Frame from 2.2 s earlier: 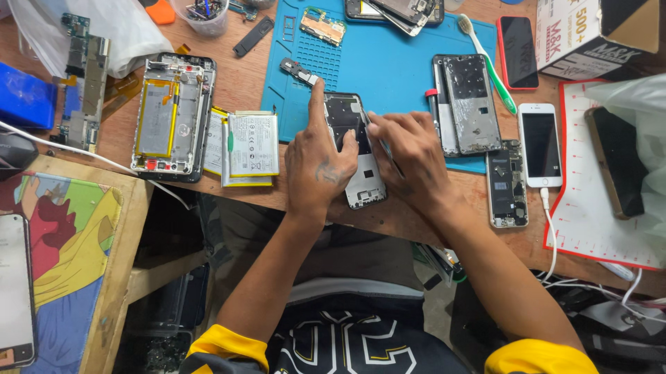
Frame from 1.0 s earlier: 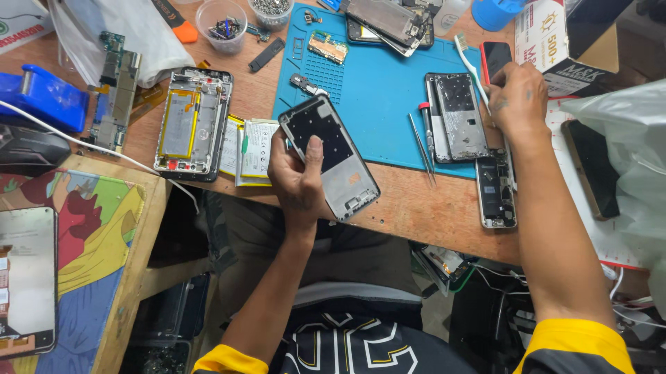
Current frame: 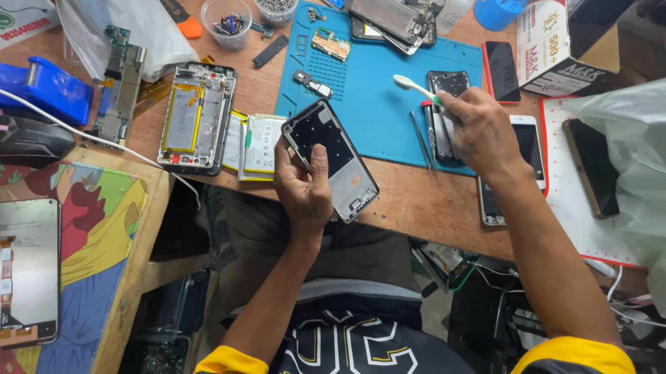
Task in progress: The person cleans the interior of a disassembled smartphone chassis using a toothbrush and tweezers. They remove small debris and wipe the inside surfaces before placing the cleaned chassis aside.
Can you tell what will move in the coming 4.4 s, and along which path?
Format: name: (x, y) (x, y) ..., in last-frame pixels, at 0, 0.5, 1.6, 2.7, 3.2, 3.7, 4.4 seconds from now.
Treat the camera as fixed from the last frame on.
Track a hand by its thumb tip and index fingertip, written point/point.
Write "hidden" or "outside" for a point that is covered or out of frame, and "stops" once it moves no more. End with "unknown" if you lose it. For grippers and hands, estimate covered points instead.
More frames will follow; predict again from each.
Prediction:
black and silver phone chassis: (331, 161) (301, 159) (193, 191) (323, 170) (336, 186) (333, 187) (348, 189)
green and white toothbrush: (438, 101) (429, 198) (414, 187) (390, 214) (386, 238) (412, 193) (377, 182)
left hand: (319, 147)/(304, 126) (280, 150)/(257, 129) (160, 190)/(126, 173) (316, 170)/(286, 160) (342, 183)/(313, 143) (331, 177)/(315, 140) (340, 158)/(352, 160)
right hand: (449, 116)/(435, 105) (436, 221)/(421, 199) (418, 211)/(411, 188) (394, 231)/(391, 203) (388, 262)/(384, 230) (411, 222)/(410, 194) (382, 204)/(376, 173)

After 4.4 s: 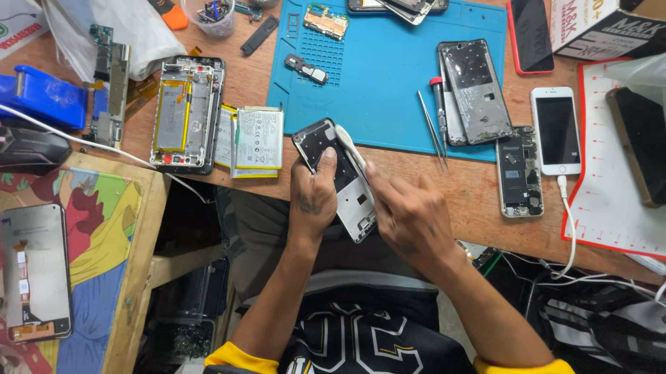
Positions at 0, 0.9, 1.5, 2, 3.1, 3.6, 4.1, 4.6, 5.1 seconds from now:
black and silver phone chassis: (339, 180) (342, 187) (338, 189) (339, 195) (346, 183) (345, 182) (341, 177) (337, 169) (344, 167)
green and white toothbrush: (368, 172) (381, 191) (398, 143) (376, 170) (427, 81) (405, 86) stops
metal tweezers: (432, 130) (432, 130) (432, 130) (432, 130) hidden (426, 129) (429, 131) (446, 149) (421, 243)
left hand: (328, 147)/(344, 148) (334, 154)/(351, 162) (331, 156)/(354, 157) (333, 158)/(356, 162) (345, 159)/(348, 146) (341, 154)/(332, 141) (338, 149)/(307, 112) (325, 138)/(311, 112) (332, 133)/(319, 104)
right hand: (377, 195)/(368, 162) (390, 215)/(382, 186) (395, 170)/(389, 147) (386, 188)/(377, 165) (429, 100)/(427, 71) (426, 139)/(435, 133) (425, 138)/(439, 136) (443, 147)/(457, 145) (402, 231)/(414, 233)

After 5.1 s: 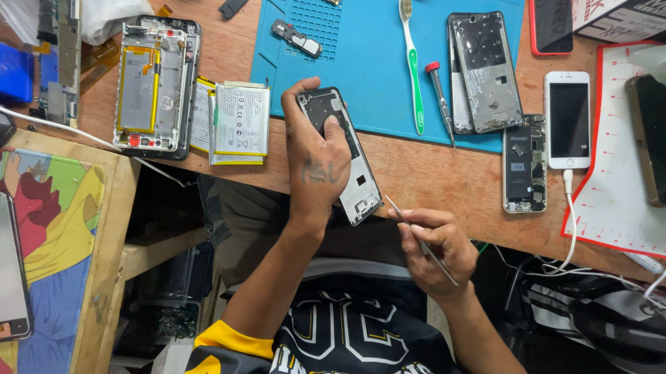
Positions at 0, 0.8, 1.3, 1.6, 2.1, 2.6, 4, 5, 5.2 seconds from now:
metal tweezers: (421, 241) (412, 240) (424, 237) (421, 234) (421, 235) (415, 236) (405, 243) (394, 205) (408, 240)
right hand: (402, 228)/(416, 232) (391, 218)/(402, 228) (404, 226)/(416, 229) (401, 223)/(413, 228) (399, 220)/(413, 228) (394, 221)/(406, 228) (388, 222)/(398, 234) (380, 187)/(388, 193) (392, 223)/(401, 232)

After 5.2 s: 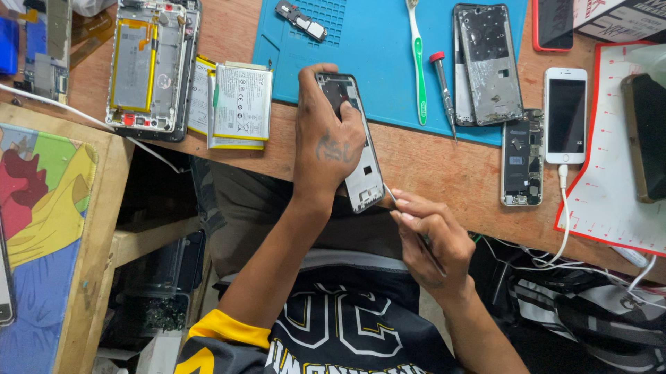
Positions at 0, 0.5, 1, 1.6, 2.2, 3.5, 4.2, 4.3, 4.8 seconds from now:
black and silver phone chassis: (351, 142) (355, 154) (354, 154) (358, 186) (357, 193) (355, 194) (352, 187) (351, 188) (345, 185)
metal tweezers: (414, 230) (400, 181) (398, 177) (400, 221) (399, 203) (416, 184) (423, 186) (423, 184) (432, 174)
left hand: (344, 103)/(329, 72) (348, 114)/(335, 86) (347, 111)/(335, 84) (353, 141)/(343, 117) (353, 146)/(345, 119) (360, 154)/(358, 127) (387, 166)/(343, 112) (392, 176)/(341, 115) (379, 179)/(341, 113)
right hand: (395, 213)/(405, 222) (384, 166)/(394, 170) (380, 160)/(391, 164) (387, 209)/(394, 207) (384, 190)/(392, 188) (406, 176)/(408, 173) (404, 168)/(417, 175) (405, 168)/(418, 172) (408, 163)/(417, 166)

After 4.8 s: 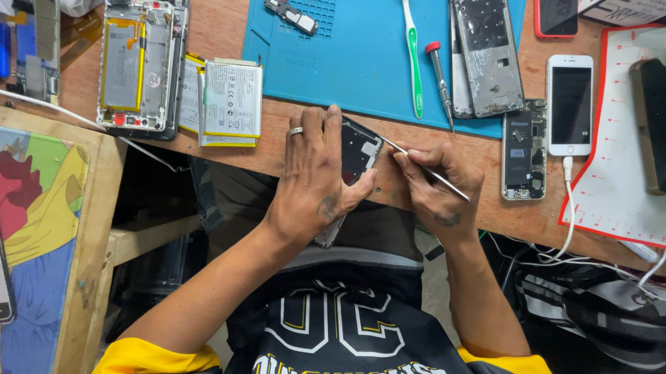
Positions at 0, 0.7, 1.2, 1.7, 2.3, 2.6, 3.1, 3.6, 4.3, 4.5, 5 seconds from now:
black and silver phone chassis: (336, 181) (336, 182) (335, 182) (334, 181) (330, 182) (330, 184) (325, 177) stops
metal tweezers: (424, 167) (421, 166) (421, 161) (417, 158) (415, 157) (411, 160) (417, 187) (404, 181) (390, 171) (394, 177) (397, 175)
left hand: (370, 174)/(330, 108) (371, 174)/(333, 108) (370, 173)/(332, 107) (369, 173)/(331, 107) (368, 177)/(330, 109) (372, 181)/(334, 109) (361, 190)/(345, 129) (361, 191)/(343, 129) (363, 191)/(344, 127) (361, 190)/(342, 128) (356, 192)/(341, 129)
right hand: (399, 157)/(409, 160) (400, 158)/(407, 161) (399, 152)/(405, 155) (393, 149)/(401, 153) (390, 146)/(399, 150) (387, 152)/(398, 153) (399, 176)/(406, 172) (388, 170)/(395, 166) (379, 159)/(387, 159) stops

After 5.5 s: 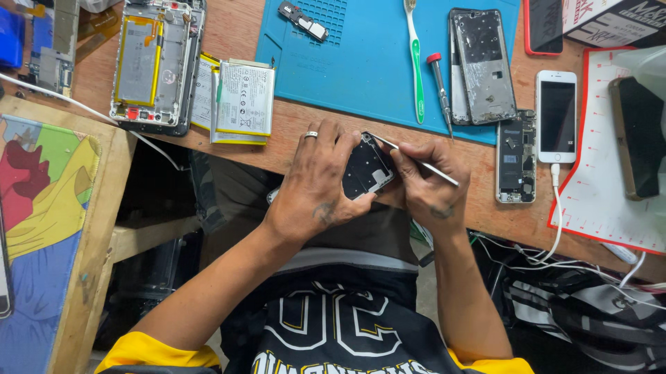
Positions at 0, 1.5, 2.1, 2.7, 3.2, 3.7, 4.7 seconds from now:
black and silver phone chassis: (332, 178) (331, 178) (348, 161) (351, 163) (347, 158) stops
metal tweezers: (414, 158) (421, 154) (444, 210) (451, 202) (451, 203) (441, 200) (429, 183)
left hand: (367, 197)/(356, 134) (365, 199)/(358, 140) (352, 209)/(391, 159) (407, 196)/(389, 178) (399, 195)/(387, 175) (398, 196)/(390, 175) (398, 196)/(391, 171)
right hand: (396, 152)/(400, 152) (401, 150)/(405, 152) (429, 195)/(436, 198) (433, 192)/(440, 192) (432, 193)/(439, 192) (424, 188)/(432, 187) (409, 177)/(415, 177)

